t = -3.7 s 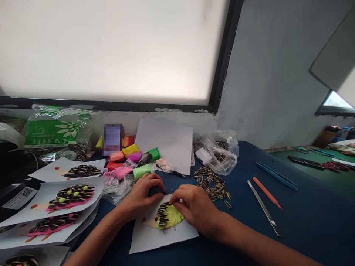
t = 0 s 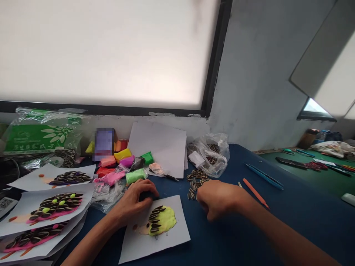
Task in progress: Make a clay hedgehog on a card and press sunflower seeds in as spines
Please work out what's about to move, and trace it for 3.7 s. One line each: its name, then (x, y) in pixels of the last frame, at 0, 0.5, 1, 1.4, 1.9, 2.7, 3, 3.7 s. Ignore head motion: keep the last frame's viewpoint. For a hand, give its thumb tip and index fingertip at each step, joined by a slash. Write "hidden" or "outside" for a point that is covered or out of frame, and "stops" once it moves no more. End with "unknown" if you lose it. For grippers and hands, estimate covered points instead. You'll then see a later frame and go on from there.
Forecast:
striped sunflower seed: hidden hidden hidden hidden (180, 180) (164, 208) stops
left hand: (150, 199)/(158, 199) (150, 198)/(158, 199) (150, 198)/(157, 198) (151, 198)/(157, 198) (150, 198)/(158, 198) (151, 198)/(158, 198) (152, 201)/(159, 198) (158, 200)/(160, 203)
right hand: (215, 216)/(217, 215) (205, 196)/(199, 199) (193, 186)/(193, 188) (194, 189)/(195, 191) (185, 191)/(182, 193) (170, 206)/(167, 210) (168, 207)/(167, 212) (167, 206)/(166, 211)

